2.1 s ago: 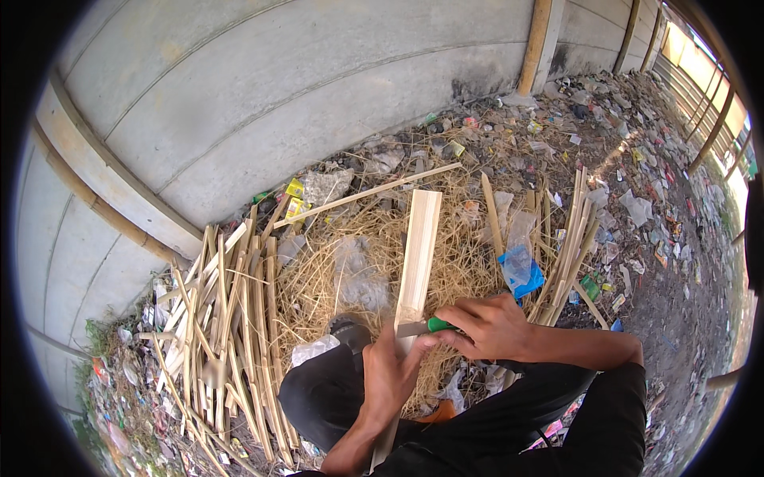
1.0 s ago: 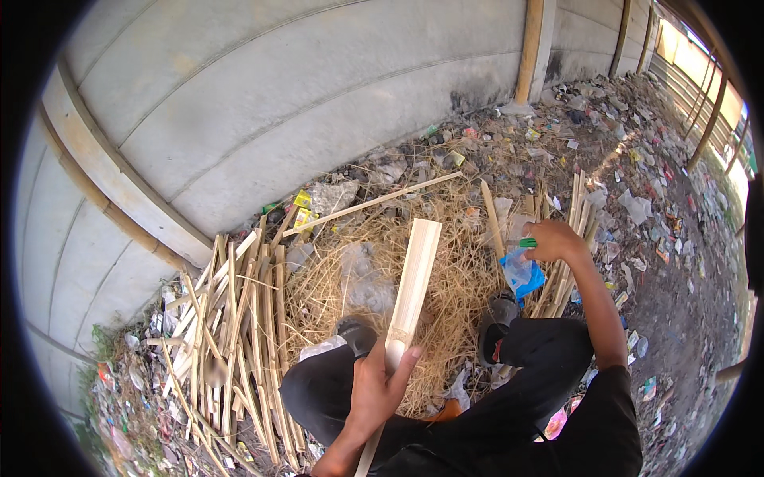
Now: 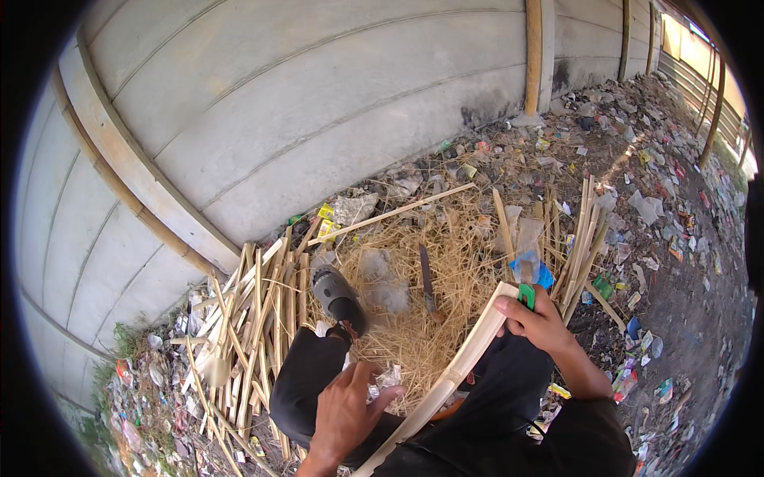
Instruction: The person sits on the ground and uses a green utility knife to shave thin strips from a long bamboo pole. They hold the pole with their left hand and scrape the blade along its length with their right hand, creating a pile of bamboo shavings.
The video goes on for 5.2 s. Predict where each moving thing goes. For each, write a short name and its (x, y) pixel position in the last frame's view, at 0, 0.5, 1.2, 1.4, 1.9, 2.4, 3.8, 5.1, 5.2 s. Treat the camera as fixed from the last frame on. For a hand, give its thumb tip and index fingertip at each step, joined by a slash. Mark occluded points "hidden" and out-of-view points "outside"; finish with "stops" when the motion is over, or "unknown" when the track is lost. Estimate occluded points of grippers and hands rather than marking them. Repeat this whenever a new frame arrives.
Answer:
long flat bamboo slat: (449, 379) (437, 365) (438, 359) (439, 366) (475, 368) (473, 362) (396, 303) (419, 308) (420, 309)
green utility knife: (526, 293) (506, 284) (507, 282) (513, 286) (563, 266) (556, 250) (465, 230) (459, 279) (466, 271)
left hand: (402, 389)/(374, 372) (323, 307)/(314, 326) (320, 299)/(318, 305) (320, 297)/(314, 299) (310, 333)/(322, 332) (329, 366)/(345, 385) (396, 319)/(406, 327) (416, 329)/(413, 334) (416, 332)/(413, 338)
right hand: (500, 300)/(500, 320) (481, 292)/(482, 305) (483, 288)/(483, 303) (490, 290)/(492, 308) (538, 270)/(536, 282) (531, 256)/(522, 273) (464, 243)/(468, 228) (452, 295)/(461, 278) (462, 282)/(470, 266)

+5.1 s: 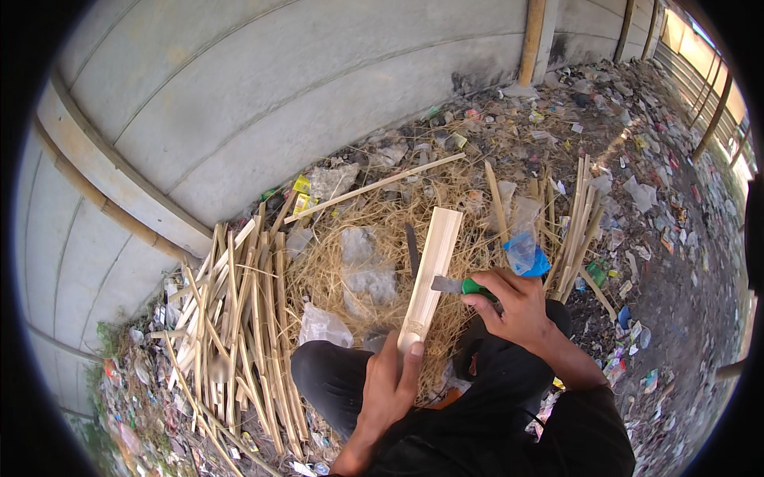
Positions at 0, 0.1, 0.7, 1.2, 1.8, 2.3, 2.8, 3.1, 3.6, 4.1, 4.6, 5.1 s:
long flat bamboo slat: (419, 316) (420, 317) (420, 312) (425, 313) (431, 348) (422, 315) (425, 325) (439, 344) (423, 322) (426, 312) (426, 309) (423, 315)
green utility knife: (468, 286) (476, 276) (442, 327) (449, 320) (548, 192) (443, 335) (466, 299) (528, 214) (446, 334) (434, 347) (440, 337) (470, 286)
left hand: (417, 343)/(412, 344) (418, 346)/(412, 349) (419, 343)/(410, 341) (421, 348)/(413, 353) (411, 386)/(406, 386) (415, 350)/(419, 345) (417, 357)/(421, 367) (421, 376)/(425, 390) (413, 349)/(422, 359) (424, 354)/(414, 341) (426, 351)/(406, 340) (433, 355)/(403, 352)
right hand: (460, 305)/(470, 285) (471, 289)/(481, 270) (438, 341)/(447, 321) (448, 328)/(458, 306) (537, 204)/(545, 196) (439, 348)/(448, 327) (461, 311)/(469, 294) (517, 226)/(524, 216) (442, 346)/(451, 326) (432, 358)/(439, 337) (437, 350)/(445, 332) (465, 296)/(473, 282)

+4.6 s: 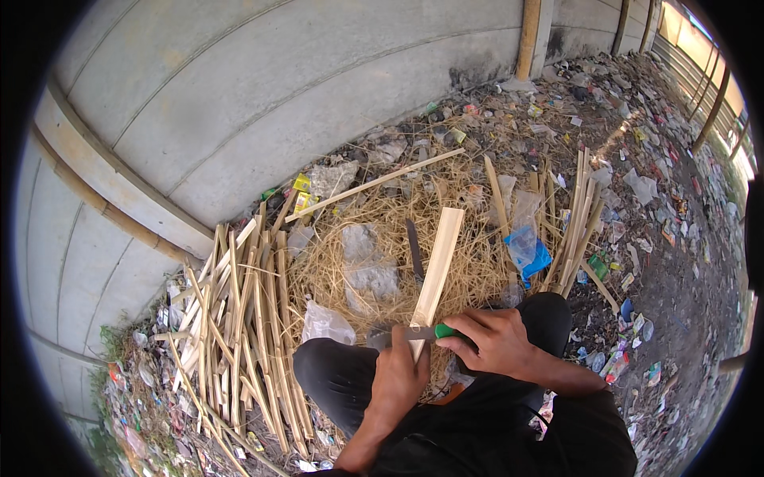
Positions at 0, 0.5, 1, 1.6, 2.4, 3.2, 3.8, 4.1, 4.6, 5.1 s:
long flat bamboo slat: (427, 304) (424, 310) (424, 306) (429, 304) (443, 322) (437, 298) (444, 325) (441, 301) (442, 310) (431, 309)
green utility knife: (442, 332) (470, 280) (445, 333) (449, 326) (503, 276) (447, 330) (551, 227) (477, 311) (476, 295) (492, 281)
left hand: (427, 346)/(408, 336) (435, 349)/(405, 348) (439, 351)/(403, 342) (447, 339)/(407, 338) (454, 344)/(421, 333) (440, 348)/(417, 346) (434, 366)/(417, 357) (434, 353)/(421, 350) (436, 358)/(411, 350) (427, 360)/(408, 362)
right hand: (439, 344)/(446, 326) (465, 290)/(473, 276) (442, 344)/(448, 326) (449, 335)/(453, 319) (467, 286)/(461, 291) (443, 343)/(453, 321) (525, 247)/(536, 234) (465, 325)/(474, 302) (470, 306)/(480, 287) (485, 293)/(492, 273)

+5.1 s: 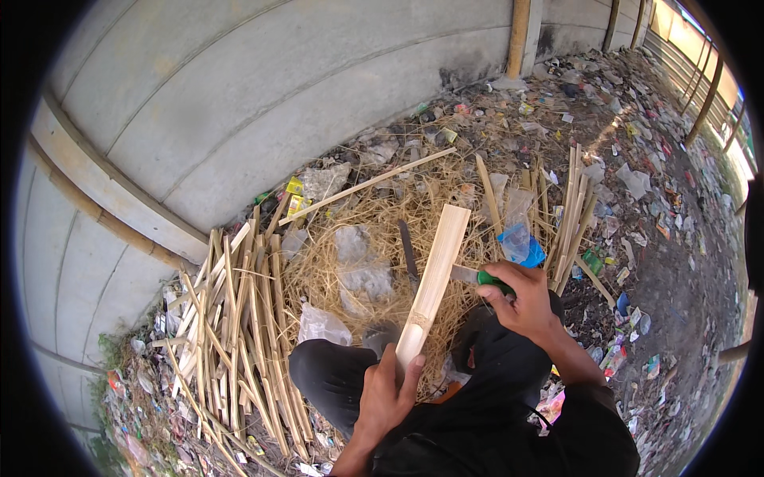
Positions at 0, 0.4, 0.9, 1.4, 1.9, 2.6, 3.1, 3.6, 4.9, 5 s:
long flat bamboo slat: (425, 308) (433, 299) (435, 313) (434, 304) (443, 323) (433, 294) (440, 312) (438, 302) (425, 305) (430, 301)
green utility knife: (485, 278) (450, 318) (510, 252) (450, 325) (531, 225) (440, 333) (497, 271) (454, 322) (455, 313) (452, 320)
left hand: (422, 358)/(404, 361) (429, 350)/(405, 354) (426, 362)/(417, 360) (427, 349)/(425, 344) (424, 368)/(424, 364) (430, 347)/(414, 342) (430, 361)/(411, 356) (435, 351)/(415, 354) (422, 355)/(402, 360) (426, 354)/(404, 359)
right hand: (477, 289)/(484, 269) (445, 331)/(453, 311) (499, 263)/(503, 251) (444, 340)/(451, 318) (510, 241)/(519, 231) (438, 346)/(447, 325) (485, 283)/(495, 267) (449, 333)/(457, 312) (452, 327)/(461, 305) (447, 334)/(455, 312)

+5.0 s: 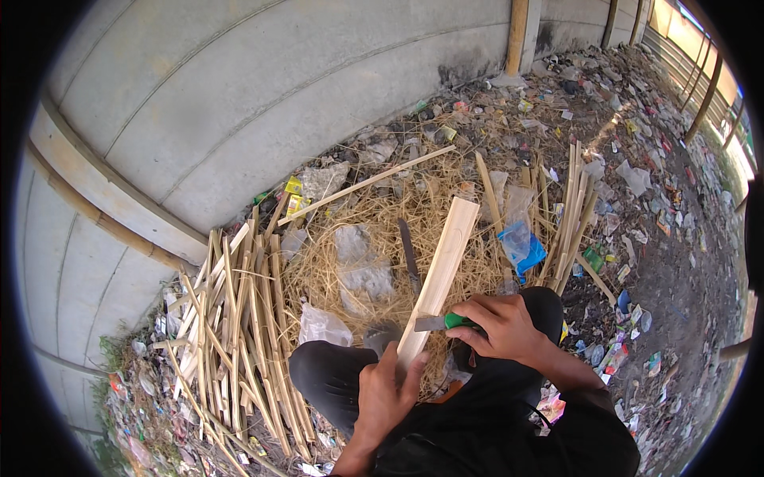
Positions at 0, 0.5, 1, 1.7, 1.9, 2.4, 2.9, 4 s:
long flat bamboo slat: (430, 302) (436, 302) (430, 317) (430, 309) (435, 306) (443, 326) (436, 309) (435, 300)
green utility knife: (451, 321) (449, 321) (484, 269) (452, 326) (447, 326) (526, 229) (462, 308) (443, 325)
left hand: (425, 355)/(404, 361) (430, 354)/(407, 362) (422, 367)/(406, 368) (424, 362)/(405, 367) (428, 357)/(405, 360) (428, 378)/(408, 373) (427, 361)/(408, 355) (419, 350)/(409, 353)
right hand: (446, 336)/(455, 313) (444, 334)/(453, 313) (475, 281)/(486, 265) (448, 336)/(457, 317) (442, 339)/(451, 319) (515, 240)/(523, 230) (455, 319)/(466, 301) (439, 338)/(449, 318)

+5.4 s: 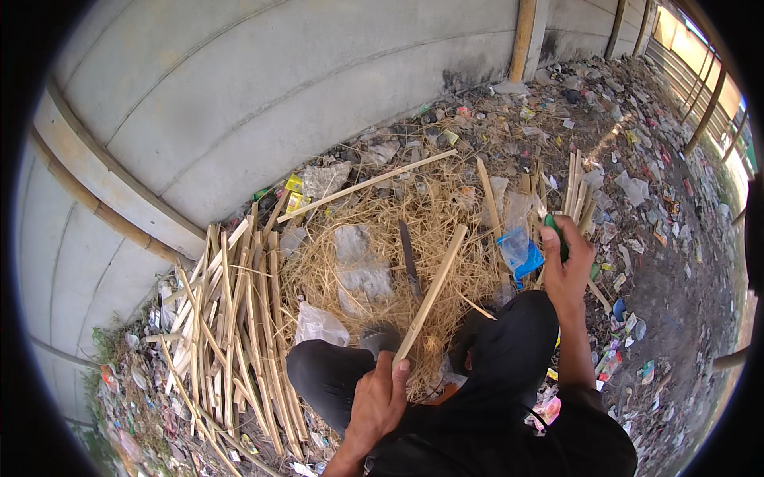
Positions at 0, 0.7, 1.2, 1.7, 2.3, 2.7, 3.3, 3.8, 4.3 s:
long flat bamboo slat: (424, 312) (448, 297) (448, 294) (437, 303) (434, 299) (446, 310) (442, 295) (446, 296) (442, 302)
green utility knife: (550, 224) (445, 332) (451, 322) (489, 294) (448, 317) (509, 248) (457, 323) (453, 325) (510, 276)
left hand: (404, 361)/(397, 370) (432, 349)/(419, 343) (427, 344)/(421, 347) (410, 349)/(419, 368) (423, 348)/(407, 350) (426, 362)/(411, 369) (423, 352)/(412, 346) (430, 352)/(410, 345) (417, 357)/(408, 358)
right hand: (541, 229)/(547, 225) (439, 342)/(451, 323) (449, 325)/(461, 308) (481, 302)/(492, 287) (445, 328)/(455, 309) (505, 252)/(514, 242) (449, 335)/(460, 315) (447, 336)/(459, 316) (499, 286)/(509, 271)

